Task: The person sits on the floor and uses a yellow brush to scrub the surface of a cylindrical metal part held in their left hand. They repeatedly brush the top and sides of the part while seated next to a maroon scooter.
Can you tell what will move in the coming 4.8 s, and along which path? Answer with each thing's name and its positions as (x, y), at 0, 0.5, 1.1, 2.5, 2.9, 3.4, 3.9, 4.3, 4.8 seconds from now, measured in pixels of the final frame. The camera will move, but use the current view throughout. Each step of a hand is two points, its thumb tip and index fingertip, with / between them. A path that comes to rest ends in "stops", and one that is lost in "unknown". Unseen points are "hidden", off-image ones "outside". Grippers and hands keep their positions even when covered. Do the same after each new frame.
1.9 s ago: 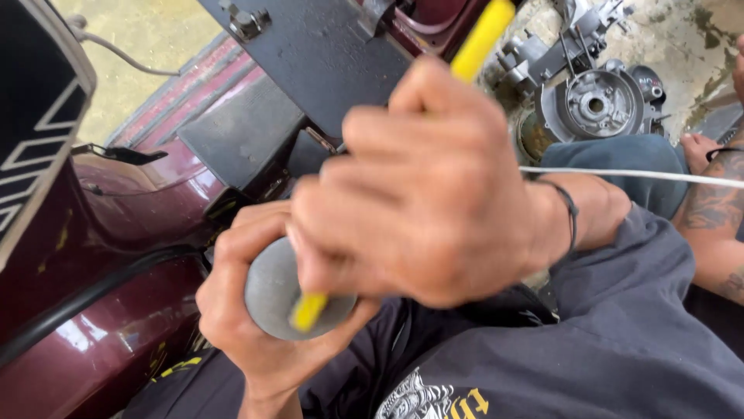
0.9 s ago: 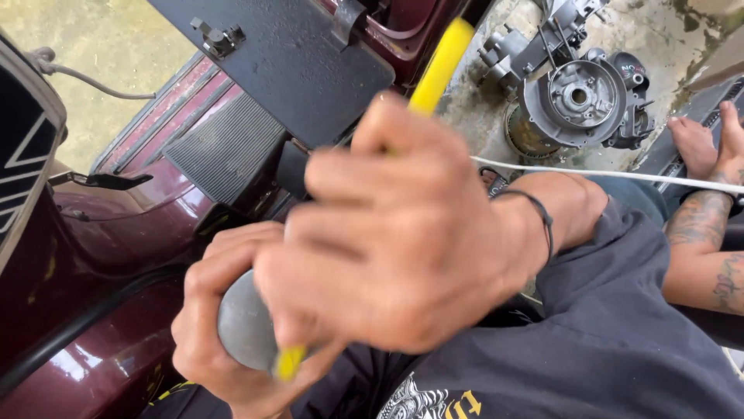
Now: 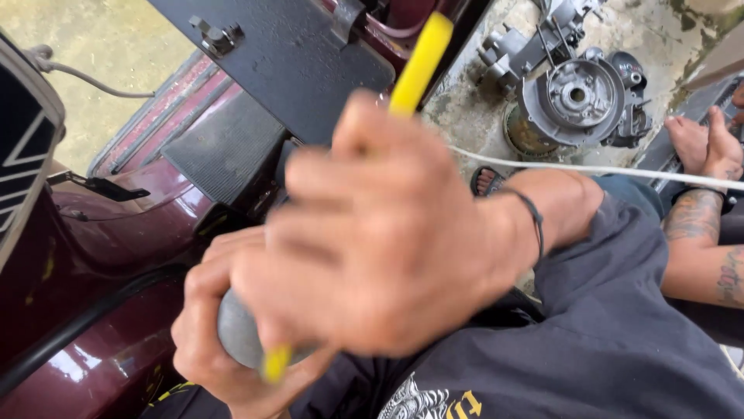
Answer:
yellow brush: (277, 361) (272, 367) (261, 325) (272, 354) (261, 326) (275, 350) (266, 259) (258, 272) (219, 321)
gray cylindrical metal part: (270, 322) (285, 314) (299, 302) (303, 300) (299, 284) (269, 281) (272, 267) (239, 278) (211, 291)
left hand: (345, 310)/(259, 260) (344, 294)/(293, 254) (379, 291)/(285, 255) (358, 288)/(311, 242) (368, 261)/(305, 233) (280, 236)/(286, 218) (335, 239)/(258, 204) (317, 253)/(227, 215) (302, 267)/(203, 225)
right hand: (256, 262)/(316, 291) (264, 278)/(327, 290) (244, 244)/(317, 245) (270, 275)/(374, 276) (272, 258)/(379, 241) (297, 283)/(400, 262) (233, 255)/(342, 239) (243, 270)/(346, 250) (237, 305)/(343, 284)

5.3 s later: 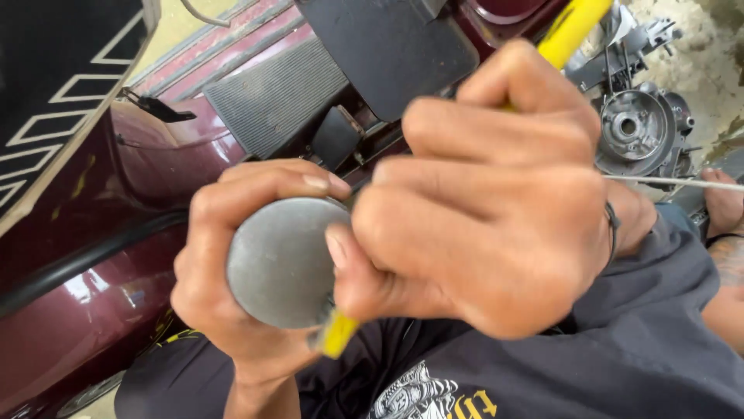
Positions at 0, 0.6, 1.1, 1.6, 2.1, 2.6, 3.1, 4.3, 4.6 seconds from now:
yellow brush: (338, 333) (346, 278) (340, 320) (352, 305) (337, 289) (326, 256) (335, 278) (336, 315) (350, 319)
gray cylindrical metal part: (293, 263) (302, 263) (302, 275) (332, 247) (318, 244) (311, 250) (316, 265) (310, 283) (327, 278)
left hand: (352, 227)/(308, 196) (400, 268)/(302, 191) (379, 227)/(322, 201) (379, 195)/(346, 183) (413, 243)/(333, 178) (395, 243)/(314, 170) (405, 267)/(322, 188) (406, 296)/(315, 210) (413, 273)/(344, 216)
right hand: (335, 232)/(443, 245) (358, 143)/(434, 178) (397, 299)/(470, 281) (378, 282)/(460, 274) (336, 180)/(415, 206) (336, 232)/(434, 247) (320, 225)/(398, 228) (353, 252)/(443, 250) (354, 217)/(451, 238)

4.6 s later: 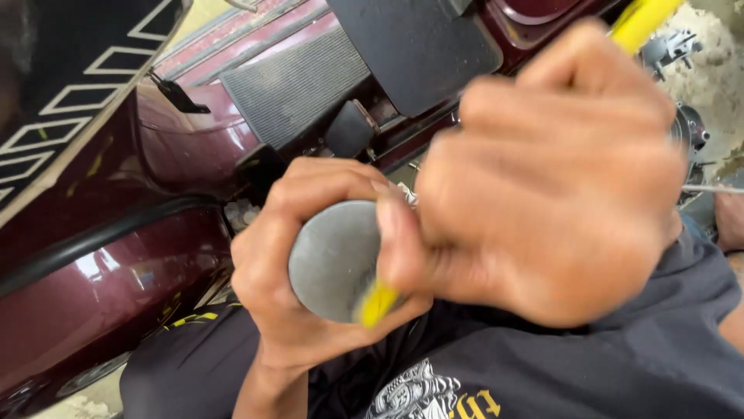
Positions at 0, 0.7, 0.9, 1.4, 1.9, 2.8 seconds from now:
yellow brush: (377, 304) (362, 262) (362, 274) (363, 258) (361, 277) (360, 302)
gray cylindrical metal part: (350, 262) (330, 252) (325, 254) (332, 259) (334, 267) (316, 266)
left hand: (436, 261)/(369, 200) (414, 249)/(342, 180) (411, 253)/(338, 181) (422, 254)/(346, 185) (421, 268)/(342, 189) (414, 277)/(325, 189)
right hand: (388, 200)/(481, 227) (362, 203)/(453, 239) (359, 191)/(450, 225) (341, 182)/(432, 215) (370, 161)/(453, 192) (366, 195)/(438, 203)

